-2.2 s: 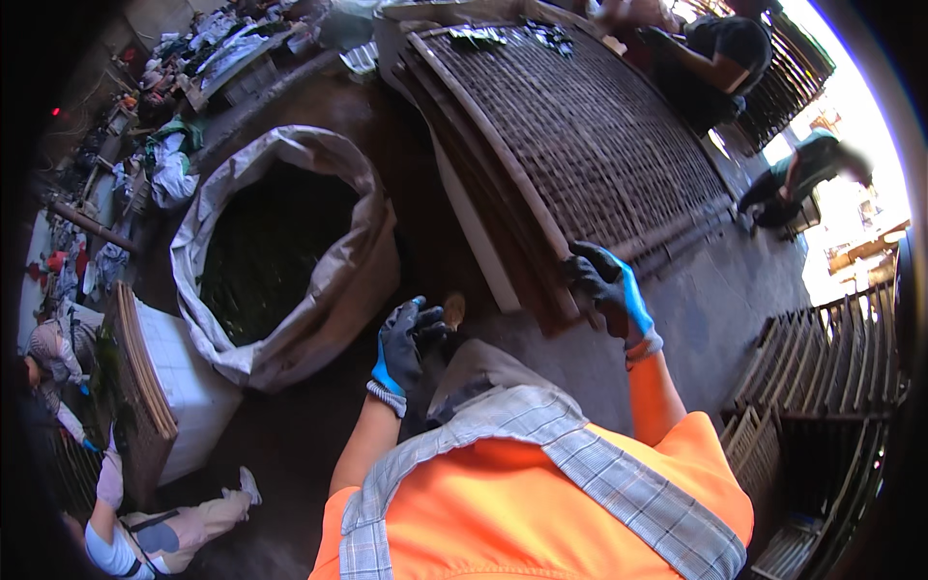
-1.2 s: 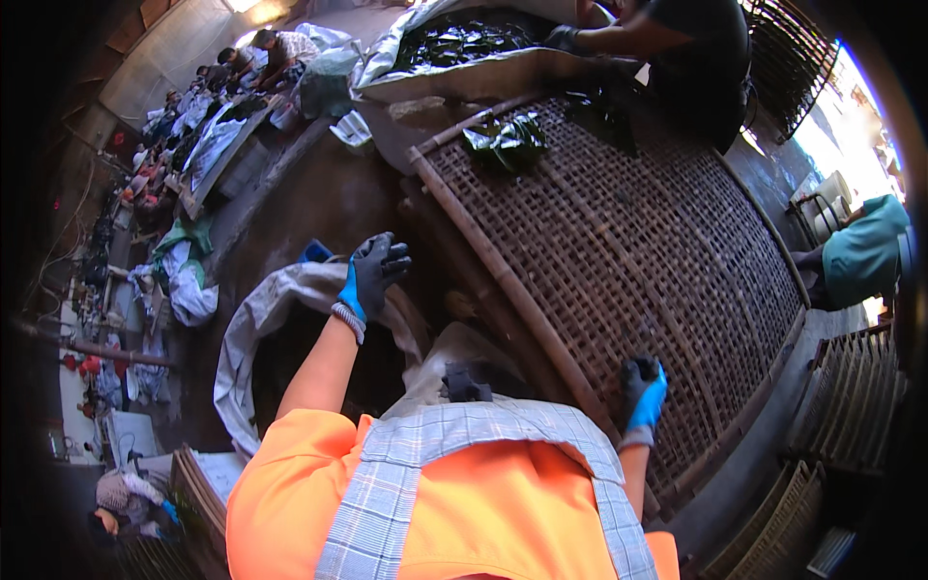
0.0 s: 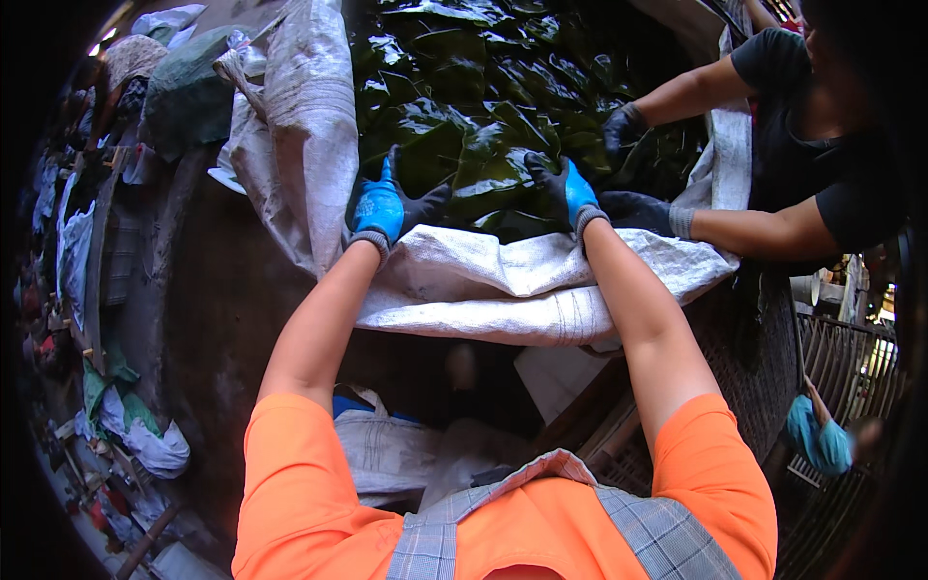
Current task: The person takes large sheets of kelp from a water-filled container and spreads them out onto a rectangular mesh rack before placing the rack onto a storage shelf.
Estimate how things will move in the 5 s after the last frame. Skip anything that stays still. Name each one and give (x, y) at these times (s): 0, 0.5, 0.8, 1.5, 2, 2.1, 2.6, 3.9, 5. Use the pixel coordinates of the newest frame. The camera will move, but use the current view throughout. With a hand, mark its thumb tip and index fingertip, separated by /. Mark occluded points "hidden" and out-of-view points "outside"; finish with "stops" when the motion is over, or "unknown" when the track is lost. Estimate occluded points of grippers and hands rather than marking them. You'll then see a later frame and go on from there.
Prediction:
bunch of wet kelp sheets: (471, 167) (406, 169) (427, 149) (463, 182) (773, 234) (846, 330) (727, 454) (715, 450) (715, 450)
dark green kelp sheet: hidden hidden hidden hidden hidden hidden hidden (694, 473) (734, 526)
left hand: (429, 193)/(395, 139) (424, 191)/(398, 163) (409, 142)/(341, 124) (462, 171)/(469, 151) (765, 157)/(765, 122) (851, 283)/(856, 238) (697, 458)/(717, 435) (682, 477)/(686, 466) (734, 516)/(737, 510)
right hand: (531, 159)/(561, 153) (423, 161)/(418, 174) (457, 125)/(490, 115) (483, 227)/(458, 161) (775, 159)/(765, 125) (852, 287)/(861, 251) (731, 460)/(735, 445) (683, 481)/(698, 467) (738, 514)/(740, 505)

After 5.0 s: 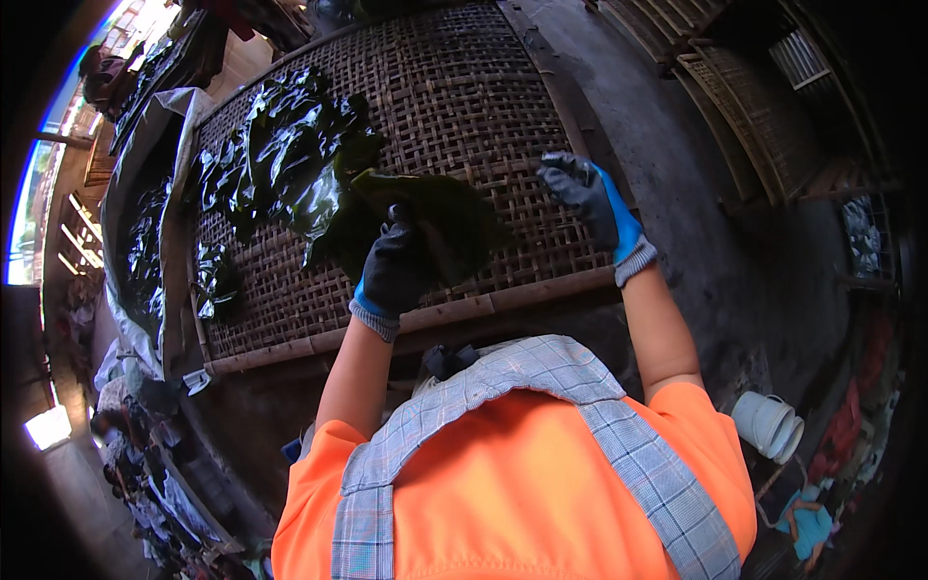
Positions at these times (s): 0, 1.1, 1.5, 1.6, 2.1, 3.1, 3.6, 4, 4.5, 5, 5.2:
dark green kelp sheet: (432, 225) (534, 230) stops
dark green kelp sheet: hidden (313, 209) (315, 203) (306, 219) (335, 214) (496, 189) (515, 150) (529, 136) stops
broad green kelp sheet: hidden hidden hidden hidden (330, 207) (330, 207) (330, 207) (330, 207) (351, 177) (252, 235) (257, 228)
left hand: (393, 223)/(420, 202) (363, 280)/(365, 273) (332, 277)/(339, 263) (313, 252)/(332, 230) (329, 223)/(349, 189) (472, 195)/(481, 185) (481, 131)/(489, 148) (419, 182)/(396, 171) (326, 227)/(316, 227) (193, 253)/(211, 222) (197, 257)/(212, 221)
right hand: (544, 175)/(534, 163) (363, 236)/(356, 170) (334, 178)/(331, 168) (316, 176)/(305, 162) (374, 208)/(363, 178) (531, 177)/(521, 172) (546, 136)/(557, 140) (545, 114)/(554, 112) (355, 234)/(342, 205) (300, 209)/(295, 188) (275, 242)/(262, 217)

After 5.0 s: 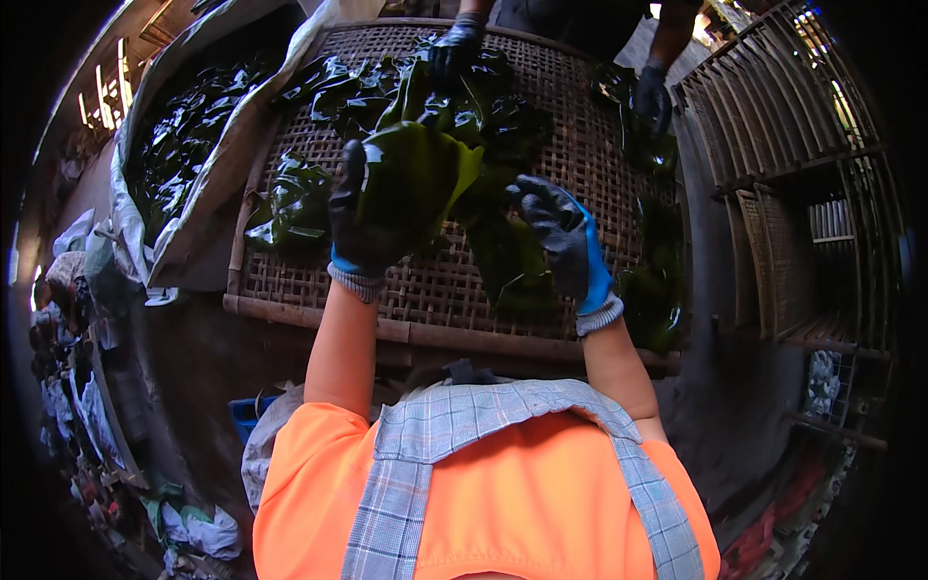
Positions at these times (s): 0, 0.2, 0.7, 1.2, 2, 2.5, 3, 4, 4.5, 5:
broad green kelp sheet: (410, 181) (444, 182) (630, 261) (594, 269) (612, 244) stops
long green kelp sheet: (510, 264) (510, 264) (510, 264) (510, 264) (512, 260) (540, 243) (507, 218) (518, 181) (514, 191) (549, 244)
left hand: (373, 161)/(411, 142) (405, 174)/(446, 148) (552, 253)/(560, 233) (603, 240)/(612, 242) (440, 268)/(436, 253) (464, 229)/(487, 219) (448, 224)/(458, 208) (525, 199)/(511, 168) (482, 198)/(480, 200) (524, 187)/(538, 184)
right hand: (538, 205)/(530, 177) (522, 226)/(510, 188) (653, 280)/(648, 259) (631, 270)/(628, 249) (520, 297)/(525, 281) (583, 221)/(589, 213) (594, 182)/(588, 160) (522, 185)/(518, 162) (568, 168)/(556, 153) (549, 223)/(530, 187)

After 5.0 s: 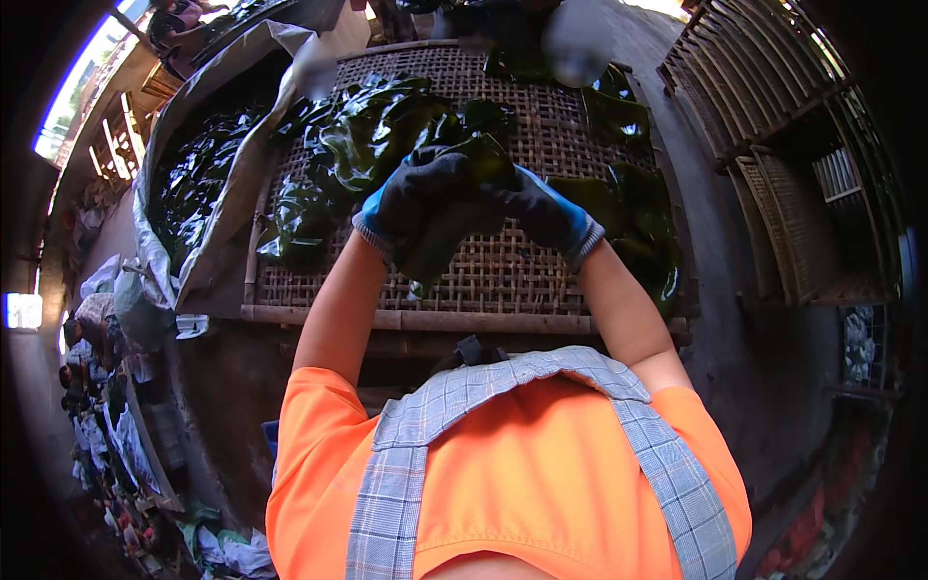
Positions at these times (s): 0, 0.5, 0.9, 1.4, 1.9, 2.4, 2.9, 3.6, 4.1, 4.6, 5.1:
long green kelp sheet: (464, 196) (549, 231) (555, 288) (563, 278) (570, 275) (554, 269) stops
glossy crumpled kelp sheet: (299, 222) (299, 222) (299, 222) (299, 222) (299, 222) (299, 222) (299, 222) (298, 225) (315, 202) (374, 222) (469, 264)
left hand: (456, 161)/(474, 159) (513, 222)/(527, 218) (516, 267)/(514, 267) (509, 258)/(505, 252) (510, 250)/(508, 244) (410, 241)/(403, 232) (370, 249)/(370, 244) (257, 261)/(255, 255) (280, 224)/(287, 199) (354, 220)/(361, 196) (443, 245)/(435, 224)
right hand: (489, 190)/(471, 164) (576, 196)/(552, 190) (584, 281)/(598, 275) (591, 255)/(604, 249) (593, 187)/(605, 186) (544, 216)/(542, 210) (398, 239)/(406, 220) (316, 202)/(331, 190) (315, 167)/(316, 135) (412, 215)/(407, 196) (506, 261)/(512, 249)

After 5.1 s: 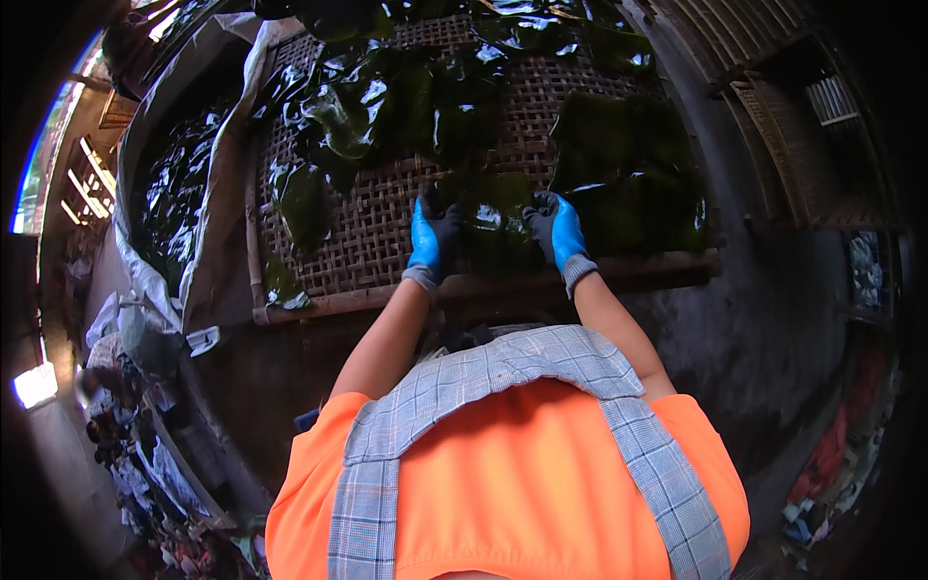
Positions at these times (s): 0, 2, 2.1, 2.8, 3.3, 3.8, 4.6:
wide olive kelp sheet: hidden (351, 194) (355, 190) (336, 200) (402, 160) (390, 174) (505, 126)
left hand: (460, 206)/(447, 184) (372, 196)/(375, 174) (357, 184)/(372, 173) (342, 190)/(363, 166) (327, 184)/(326, 180) (348, 179)/(370, 162) (476, 109)/(475, 107)
right hand: (529, 212)/(532, 198) (367, 217)/(353, 185) (360, 220)/(355, 184) (339, 226)/(345, 185) (439, 115)/(421, 111) (419, 133)/(410, 133) (536, 114)/(538, 109)

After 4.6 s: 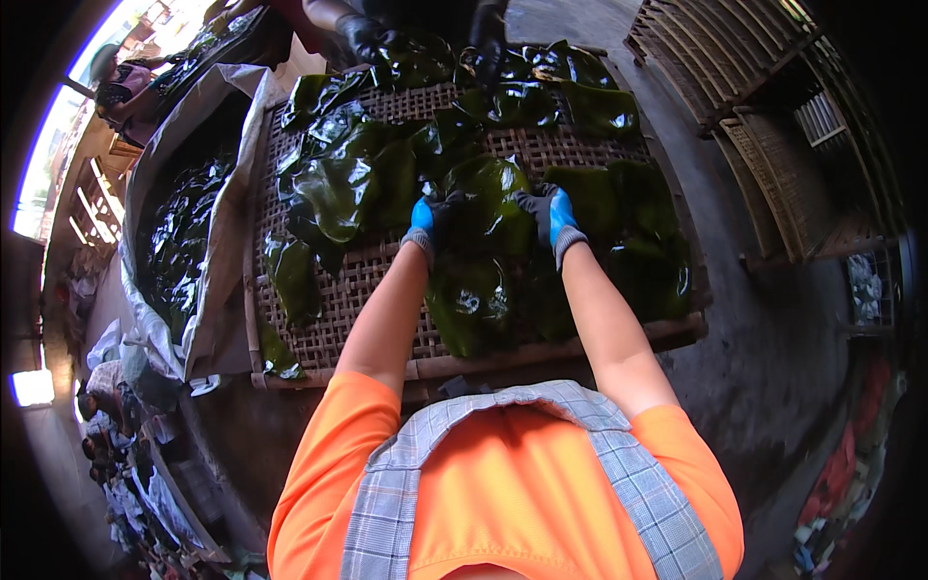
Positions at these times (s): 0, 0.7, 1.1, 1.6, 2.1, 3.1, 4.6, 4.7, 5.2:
wide olive kelp sheet: (487, 203) (504, 212) stops
wavy olive kelp sheet: (334, 196) (334, 196) (342, 193) (322, 188) (320, 267) (398, 290) (375, 300) (393, 286) (407, 295)
left hand: (459, 186)/(460, 183) (396, 285)/(392, 271) (302, 321)/(302, 308) (283, 290)/(291, 279) (294, 264)/(300, 249) (369, 286)/(375, 278) (364, 305)/(371, 269) (375, 304)/(377, 267) (331, 296)/(310, 280)
right hand: (517, 191)/(520, 184) (367, 204)/(380, 177) (338, 188)/(368, 153) (317, 156)/(330, 163) (344, 220)/(350, 226) (429, 285)/(437, 278) (418, 302)/(409, 280) (435, 294)/(436, 273) (424, 279)/(438, 258)

